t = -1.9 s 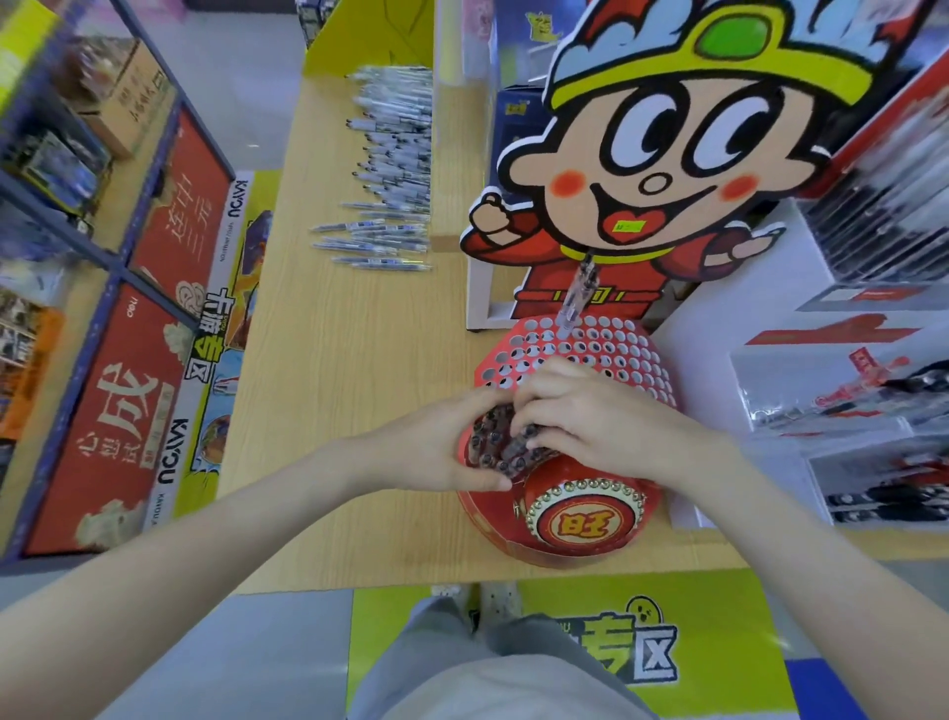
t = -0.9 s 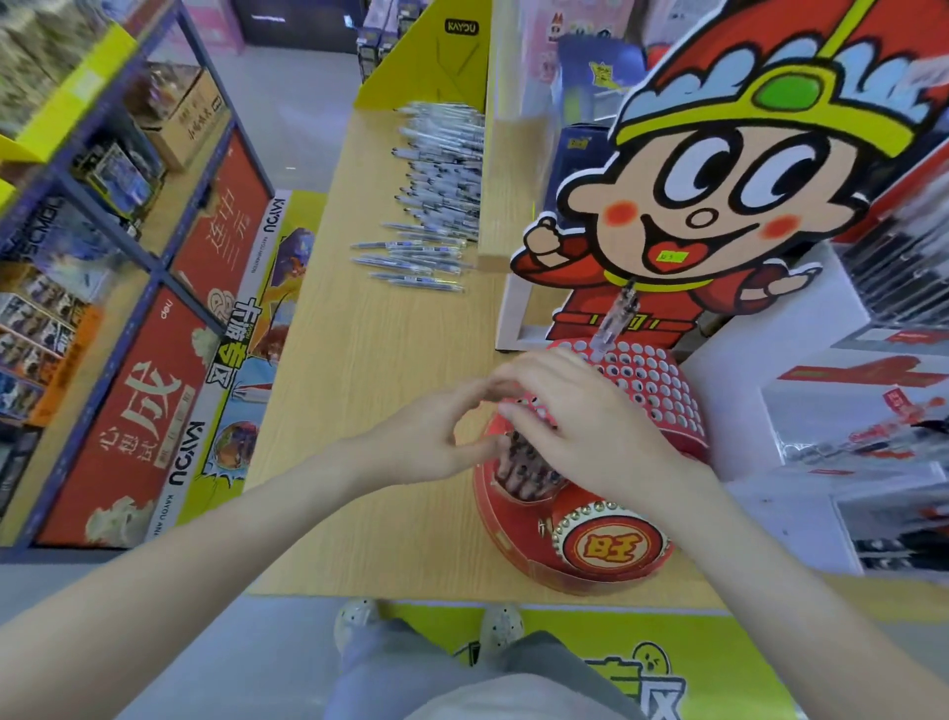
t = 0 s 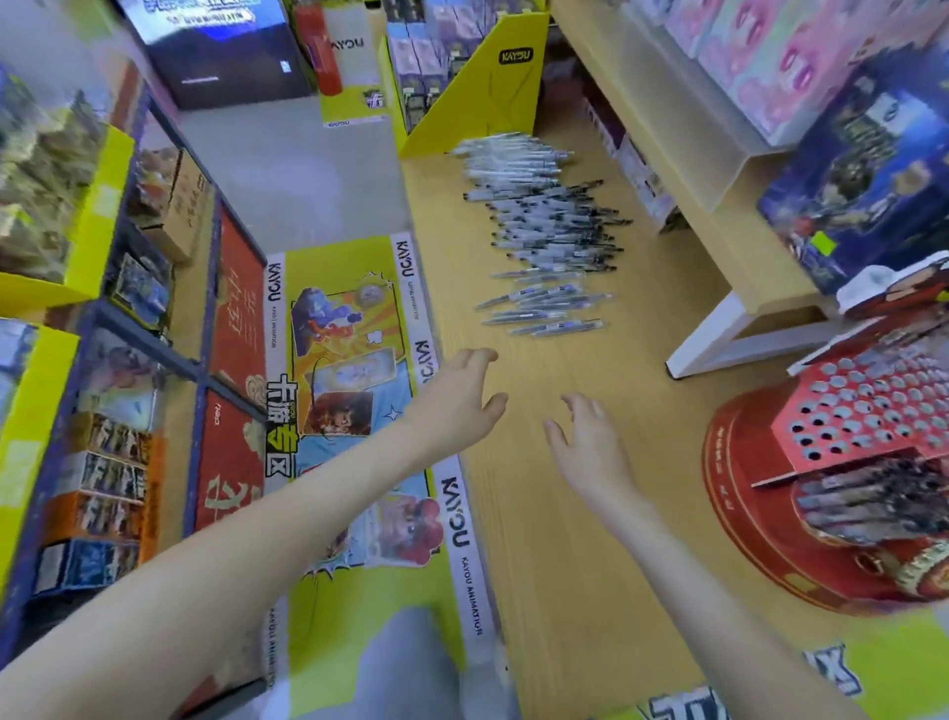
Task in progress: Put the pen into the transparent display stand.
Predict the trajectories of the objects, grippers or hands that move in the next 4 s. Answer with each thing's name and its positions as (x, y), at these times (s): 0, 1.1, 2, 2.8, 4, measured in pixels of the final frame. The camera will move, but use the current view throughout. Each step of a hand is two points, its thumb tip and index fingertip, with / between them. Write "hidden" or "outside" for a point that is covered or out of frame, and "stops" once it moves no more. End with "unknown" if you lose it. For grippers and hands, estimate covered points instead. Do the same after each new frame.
bunch of clear pens: (544, 306) (562, 300) (586, 311) (591, 328) (605, 335)
left hand: (506, 385)/(495, 344) (551, 321)/(532, 279) (576, 323)/(576, 292) (550, 354)/(567, 296) (597, 304)/(582, 305)
right hand: (549, 417)/(563, 394) (555, 351)/(584, 346) (575, 354)/(585, 346) (605, 333)/(626, 334) (614, 352)/(645, 356)

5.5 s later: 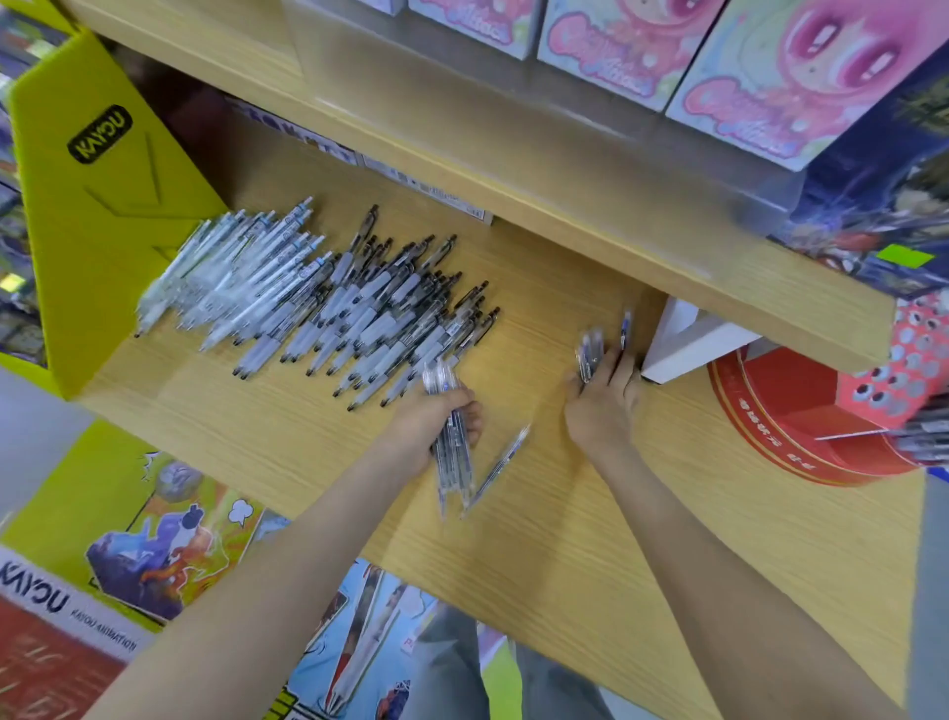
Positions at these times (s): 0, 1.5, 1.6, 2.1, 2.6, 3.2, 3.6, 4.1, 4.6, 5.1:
bunch of clear pens: (449, 434) (531, 434) (535, 437) (633, 512) (629, 648) outside outside outside outside outside
left hand: (477, 399)/(471, 398) (540, 400)/(552, 406) (546, 404)/(554, 408) (673, 503)/(676, 509) (656, 627)/(652, 623) outside outside outside outside outside
right hand: (579, 368)/(620, 346) (551, 441)/(545, 404) (562, 441)/(563, 417) (692, 497)/(635, 497) (671, 602)/(636, 645) outside outside outside outside outside

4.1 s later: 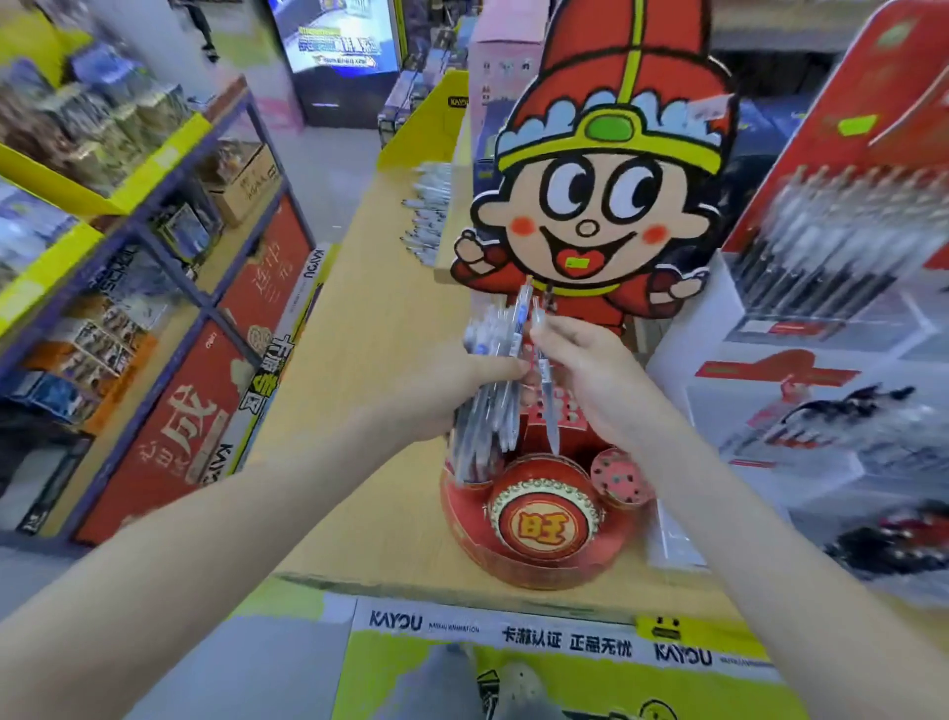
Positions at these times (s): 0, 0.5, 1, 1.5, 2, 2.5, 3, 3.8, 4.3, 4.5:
bunch of clear pens: (491, 386) (604, 408) (693, 438) (692, 460) (632, 482) (623, 501) (656, 528) (615, 519) (628, 525) (643, 533)
clear pen: (546, 386) (691, 410) (795, 432) (780, 446) (719, 494) (682, 495) hidden hidden hidden hidden
clear pen: hidden hidden hidden hidden hidden hidden (696, 489) (718, 495) (686, 505) hidden
left hand: (531, 373)/(531, 362) (649, 408)/(641, 404) (727, 429)/(734, 419) (731, 451)/(734, 446) (669, 473)/(665, 470) (661, 502)/(657, 498) (697, 538)/(697, 538) (648, 512)/(652, 504) (664, 526)/(665, 523) (680, 535)/(681, 532)
right hand: (530, 330)/(508, 331) (704, 370)/(700, 358) (802, 398)/(798, 382) (795, 435)/(797, 415) (728, 494)/(716, 480) (686, 492)/(676, 485) (692, 479)/(701, 477) (729, 488)/(728, 481) (682, 505)/(689, 502) (701, 501)/(715, 491)

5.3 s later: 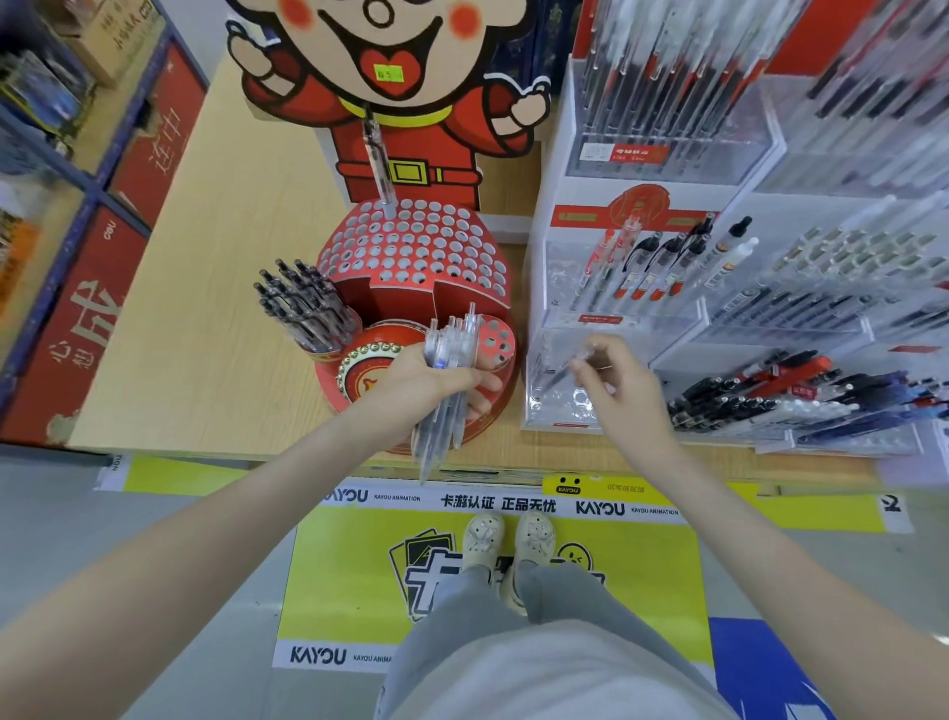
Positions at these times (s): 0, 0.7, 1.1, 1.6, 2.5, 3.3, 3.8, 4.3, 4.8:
bunch of clear pens: (448, 386) (485, 403) (488, 385) (478, 374) (499, 354) (499, 348) (526, 324) (529, 332) (491, 330)
clear pen: hidden (530, 363) (604, 359) (552, 396) hidden hidden hidden hidden hidden
clear pen: hidden hidden hidden hidden (635, 324) (562, 349) hidden hidden hidden
left hand: (478, 379)/(489, 371) (519, 411)/(536, 404) (527, 382)/(542, 382) (519, 366)/(519, 368) (551, 350)/(550, 354) (556, 346)/(530, 341) (570, 286)/(556, 311) (570, 293)/(589, 301) (525, 296)/(538, 310)
right hand: (573, 363)/(577, 359) (530, 372)/(532, 359) (642, 330)/(633, 329) (555, 403)/(548, 397) (693, 294)/(694, 295) (568, 348)/(563, 339) (529, 345)/(553, 302) (591, 350)/(580, 302) (586, 361)/(590, 349)

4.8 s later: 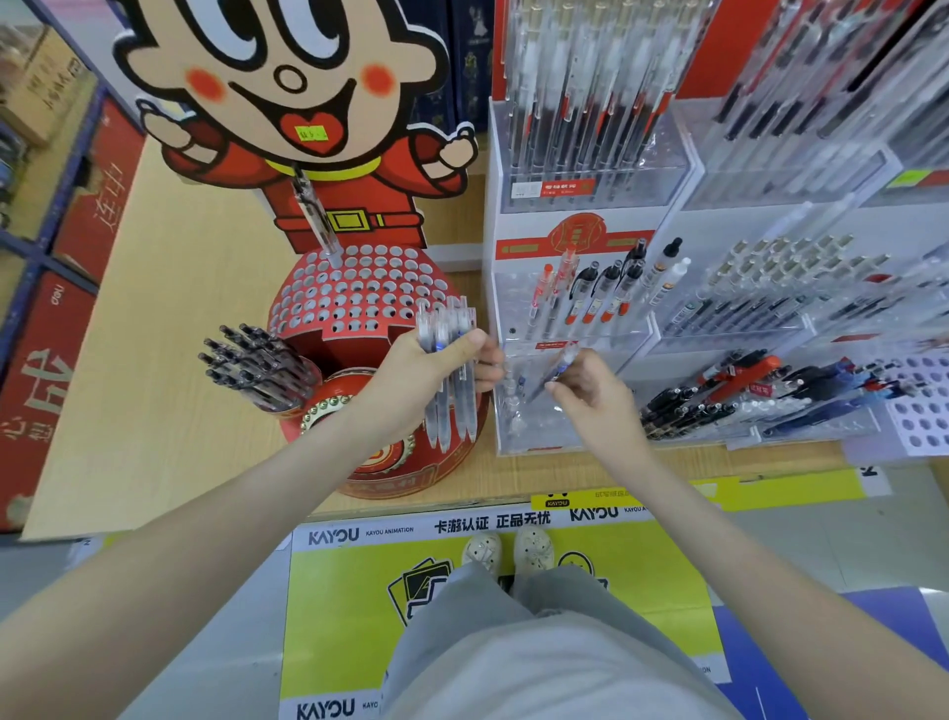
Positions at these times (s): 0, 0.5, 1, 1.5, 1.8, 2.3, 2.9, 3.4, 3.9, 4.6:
bunch of clear pens: (448, 371) (458, 379) (473, 376) (480, 376) (450, 375) (450, 374) (460, 382) (494, 366) (448, 378) (454, 370)
clear pen: (553, 373) (525, 391) hidden hidden hidden hidden hidden hidden hidden hidden
clear pen: hidden hidden hidden (538, 377) (558, 384) (533, 416) (539, 409) hidden hidden hidden
clear pen: hidden hidden hidden hidden hidden hidden hidden (526, 367) (550, 396) (546, 419)
left hand: (477, 334)/(492, 346) (492, 350)/(505, 357) (513, 338)/(528, 338) (527, 353)/(543, 340) (491, 343)/(504, 350) (487, 345)/(500, 347) (497, 354)/(514, 355) (537, 331)/(557, 307) (494, 328)/(469, 363) (472, 326)/(482, 333)
right hand: (549, 386)/(550, 376) (530, 404)/(528, 399) (502, 377)/(522, 339) (540, 394)/(541, 322) (548, 396)/(557, 381) (530, 426)/(526, 420) (542, 419)/(538, 401) (510, 377)/(547, 320) (542, 412)/(535, 402) (535, 432)/(546, 430)

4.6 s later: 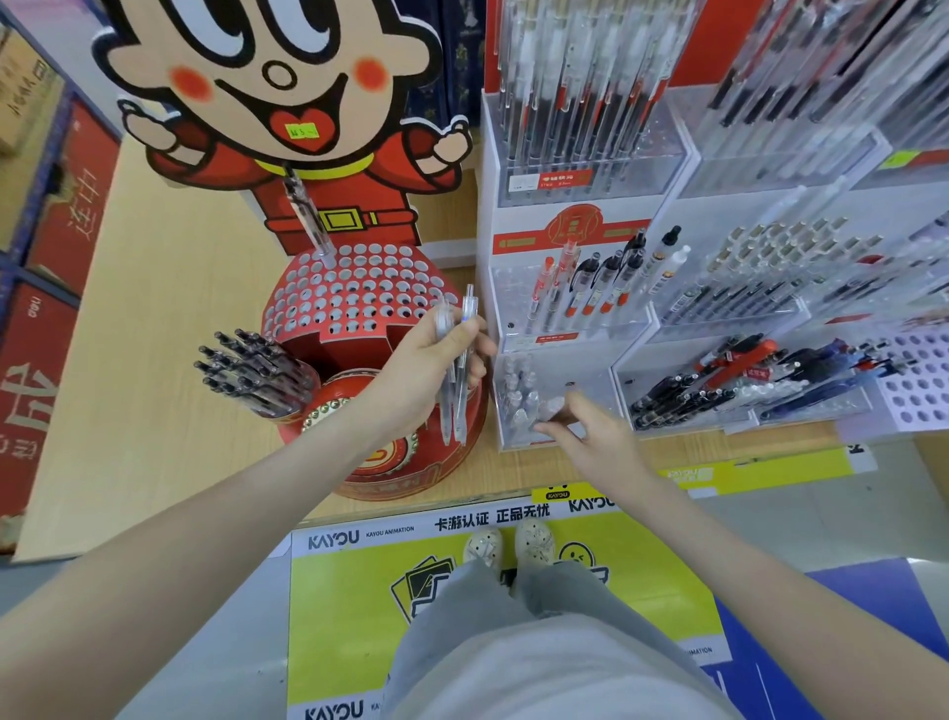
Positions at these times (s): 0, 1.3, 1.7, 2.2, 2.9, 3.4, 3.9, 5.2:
bunch of clear pens: (455, 367) (498, 405) (458, 368) (459, 369) (496, 366) (506, 368) (470, 371) (535, 402)
clear pen: hidden (538, 374) (593, 356) (551, 364) hidden hidden hidden hidden
clear pen: hidden hidden hidden hidden hidden (604, 362) (546, 389) hidden
left hand: (472, 322)/(482, 328) (547, 380)/(565, 389) (490, 327)/(510, 333) (492, 327)/(510, 332) (531, 325)/(555, 323) (545, 331)/(561, 335) (505, 335)/(510, 349) (509, 420)/(533, 382)
right hand: (537, 425)/(549, 422) (545, 367)/(536, 364) (616, 339)/(609, 334) (562, 363)/(553, 354) (541, 370)/(555, 349) (592, 361)/(608, 361) (545, 395)/(539, 384) (549, 413)/(546, 410)

